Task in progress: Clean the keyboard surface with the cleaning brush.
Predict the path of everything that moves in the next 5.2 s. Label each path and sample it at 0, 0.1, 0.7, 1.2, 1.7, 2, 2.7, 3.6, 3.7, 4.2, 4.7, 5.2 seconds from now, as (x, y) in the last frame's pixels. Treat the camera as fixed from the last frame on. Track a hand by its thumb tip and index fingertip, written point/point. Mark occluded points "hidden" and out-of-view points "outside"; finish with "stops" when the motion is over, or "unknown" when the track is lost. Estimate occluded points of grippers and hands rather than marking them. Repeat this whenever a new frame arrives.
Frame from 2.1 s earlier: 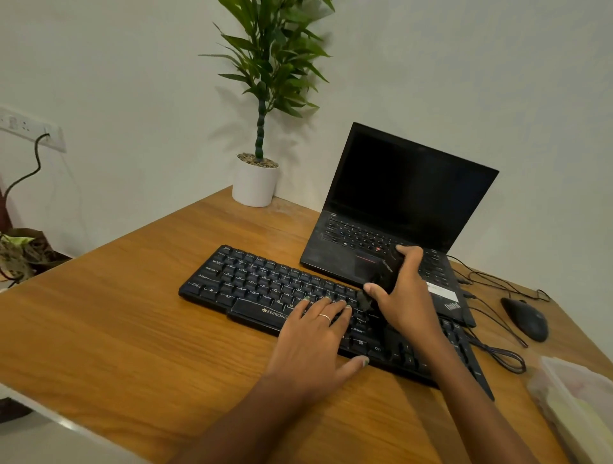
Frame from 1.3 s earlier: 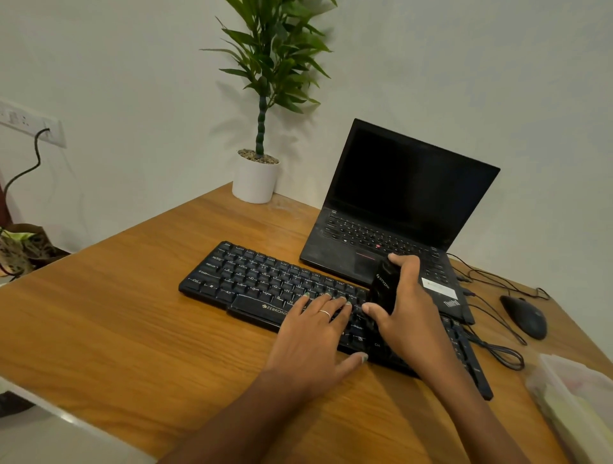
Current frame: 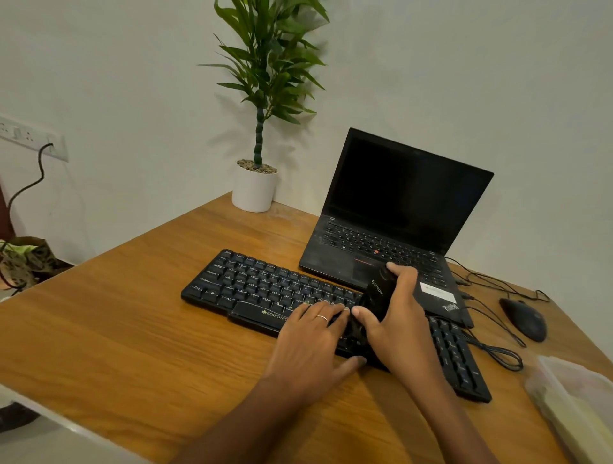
black cleaning brush: (374, 298) (371, 308) (370, 299) (381, 292) (374, 287) (374, 279) (381, 287) (393, 280) (397, 283) (425, 324) (385, 301) (399, 331)
black external keyboard: (330, 316) (330, 315) (330, 316) (331, 316) (331, 315) (332, 315) (335, 317) (337, 318) (338, 319) (348, 370) (339, 364) (334, 364)
left hand: (367, 353)/(351, 302) (365, 351)/(352, 301) (365, 355)/(348, 305) (367, 356)/(352, 299) (365, 350)/(351, 298) (366, 351)/(351, 298) (368, 353)/(353, 298) (369, 366)/(347, 334) (369, 367)/(347, 330) (386, 419)/(374, 335) (349, 410)/(318, 343) (343, 412)/(315, 345)
right hand: (352, 306)/(387, 263) (350, 318)/(379, 270) (351, 306)/(380, 260) (359, 300)/(392, 259) (354, 299)/(381, 255) (353, 289)/(382, 249) (361, 292)/(390, 253) (378, 289)/(408, 249) (381, 291)/(413, 252) (406, 331)/(444, 282) (365, 307)/(396, 259) (374, 340)/(409, 282)

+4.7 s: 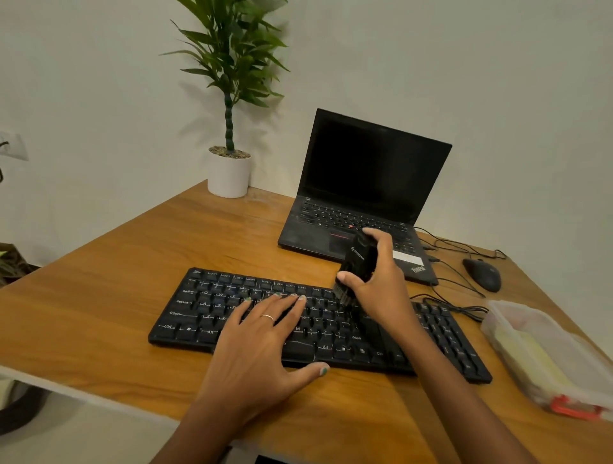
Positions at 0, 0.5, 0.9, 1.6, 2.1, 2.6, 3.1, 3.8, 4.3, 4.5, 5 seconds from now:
black cleaning brush: (356, 265) (368, 287) (351, 263) (360, 277) (359, 274) (349, 281) (365, 296) (343, 280) (359, 282) (348, 279) (362, 289)
right hand: (339, 272)/(364, 227) (347, 298)/(375, 245) (336, 272)/(361, 226) (341, 284)/(372, 238) (338, 282)/(369, 234) (332, 293)/(355, 239) (343, 307)/(367, 252) (327, 292)/(342, 238) (341, 291)/(359, 239) (330, 294)/(349, 239) (344, 301)/(362, 247)

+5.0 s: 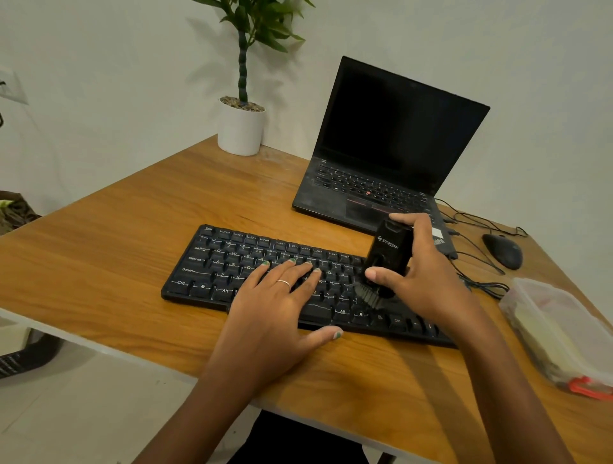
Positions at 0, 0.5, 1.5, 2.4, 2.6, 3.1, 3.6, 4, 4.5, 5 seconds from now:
black cleaning brush: (386, 257) (398, 269) (389, 275) (381, 278) (379, 275) (384, 254) (363, 238) (358, 225) (374, 227) (354, 222)
left hand: (337, 322)/(310, 276) (339, 322)/(311, 276) (338, 323)/(310, 277) (338, 323)/(309, 279) (338, 321)/(308, 281) (344, 324)/(323, 256) (343, 324)/(314, 281) (345, 324)/(323, 259) (344, 326)/(326, 252) (348, 323)/(325, 260)
right hand: (365, 268)/(389, 212) (372, 278)/(410, 222) (362, 284)/(398, 226) (355, 288)/(389, 227) (352, 287)/(389, 228) (362, 261)/(398, 211) (347, 247)/(374, 197) (345, 238)/(367, 189) (361, 241)/(372, 189) (338, 232)/(358, 182)

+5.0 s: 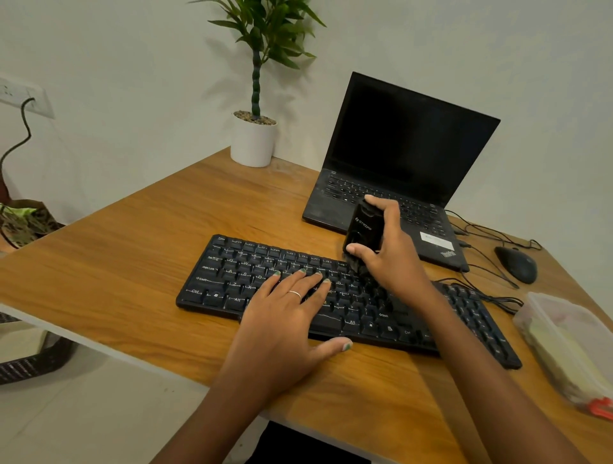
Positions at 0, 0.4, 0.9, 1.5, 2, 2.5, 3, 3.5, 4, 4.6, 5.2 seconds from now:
black cleaning brush: (363, 234) (363, 233) (375, 244) (380, 260) (382, 266) (384, 251) (382, 259) (383, 259) (406, 276) (407, 297) (436, 289)
left hand: (357, 335)/(335, 271) (355, 336)/(329, 285) (356, 336)/(332, 272) (354, 333)/(328, 276) (353, 340)/(334, 264) (354, 335)/(329, 279) (349, 335)/(320, 289) (347, 336)/(321, 289) (354, 338)/(330, 273) (354, 341)/(333, 271) (355, 341)/(334, 266)
right hand: (348, 244)/(367, 194) (346, 240)/(374, 194) (357, 248)/(392, 204) (358, 272)/(385, 220) (359, 278)/(390, 223) (362, 255)/(402, 213) (360, 266)/(400, 219) (361, 266)/(400, 217) (381, 280)/(424, 231) (383, 310)/(420, 255) (411, 297)/(454, 246)

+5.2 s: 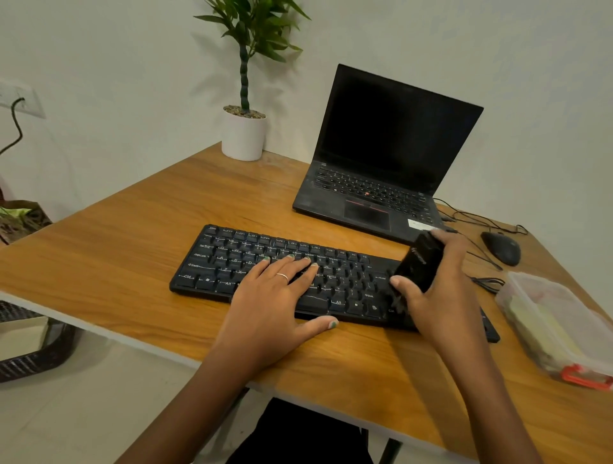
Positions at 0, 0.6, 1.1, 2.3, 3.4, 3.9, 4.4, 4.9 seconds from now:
black cleaning brush: (416, 268) (406, 251) (383, 233) (372, 198) (368, 214) (358, 214) (360, 221) (359, 220)
black external keyboard: (334, 280) (335, 281) (338, 281) (349, 265) stops
left hand: (339, 317)/(321, 251) (339, 317)/(321, 252) (340, 315)/(322, 251) (343, 290)/(331, 234) stops
right hand: (393, 276)/(432, 227) (387, 258)/(422, 215) (370, 244)/(392, 195) (355, 198)/(386, 164) (349, 218)/(381, 182) (343, 223)/(362, 179) (346, 233)/(358, 189) (346, 230)/(359, 186)

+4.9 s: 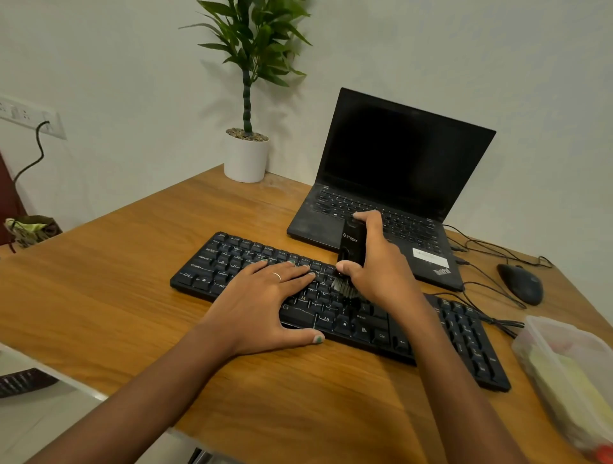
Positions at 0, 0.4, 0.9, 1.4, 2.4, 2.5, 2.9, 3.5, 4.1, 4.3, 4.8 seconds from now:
black cleaning brush: (351, 252) (345, 254) (350, 252) (363, 255) (361, 263) (360, 262) (353, 269) (349, 264) (347, 272) (348, 273) (360, 276)
right hand: (337, 262)/(352, 215) (331, 266)/(344, 215) (334, 266)/(347, 217) (346, 267)/(363, 221) (342, 273)/(365, 219) (339, 274)/(360, 215) (335, 282)/(349, 222) (332, 271)/(352, 213) (333, 290)/(338, 226) (330, 284)/(345, 222) (341, 289)/(356, 228)

